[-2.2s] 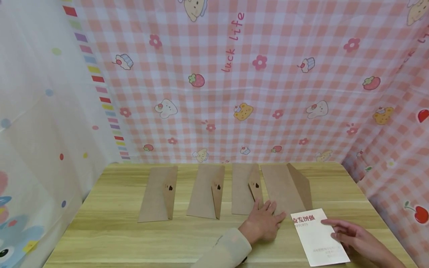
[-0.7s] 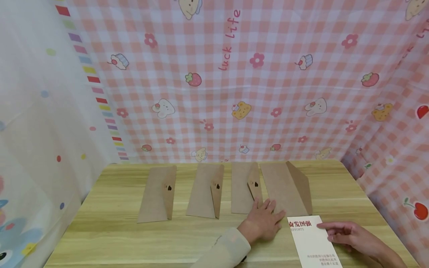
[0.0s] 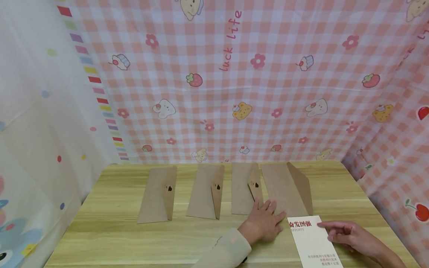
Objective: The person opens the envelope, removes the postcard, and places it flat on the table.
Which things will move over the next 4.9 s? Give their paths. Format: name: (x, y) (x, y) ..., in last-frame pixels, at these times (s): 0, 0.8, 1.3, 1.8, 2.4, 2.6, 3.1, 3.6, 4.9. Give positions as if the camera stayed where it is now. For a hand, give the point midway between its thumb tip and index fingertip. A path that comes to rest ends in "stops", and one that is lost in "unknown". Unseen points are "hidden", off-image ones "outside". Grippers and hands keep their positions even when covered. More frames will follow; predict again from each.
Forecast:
right hand: (318, 226) (316, 225) (317, 223) (317, 222) (314, 217) (311, 214) (301, 204) (289, 198) (260, 187)

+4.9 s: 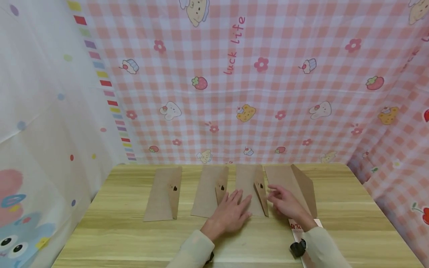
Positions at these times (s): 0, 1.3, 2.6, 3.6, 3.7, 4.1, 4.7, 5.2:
right hand: (264, 188) (255, 187) (256, 184) (262, 184) (262, 184) (263, 184) (264, 186) (262, 188)

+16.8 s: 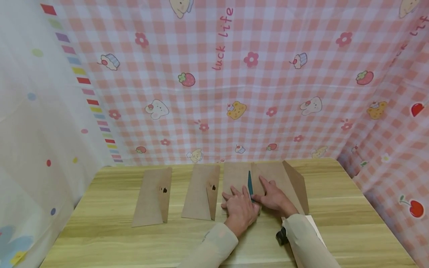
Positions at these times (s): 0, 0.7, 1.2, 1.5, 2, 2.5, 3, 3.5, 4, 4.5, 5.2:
left hand: (248, 192) (247, 193) (247, 193) (247, 192) (246, 193) (247, 194) (246, 195) (245, 196) (243, 198) stops

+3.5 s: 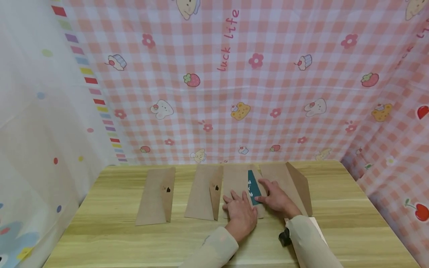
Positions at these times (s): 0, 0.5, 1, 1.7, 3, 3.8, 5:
right hand: (255, 186) (257, 184) (257, 183) (259, 182) (261, 180) (265, 180) (262, 181)

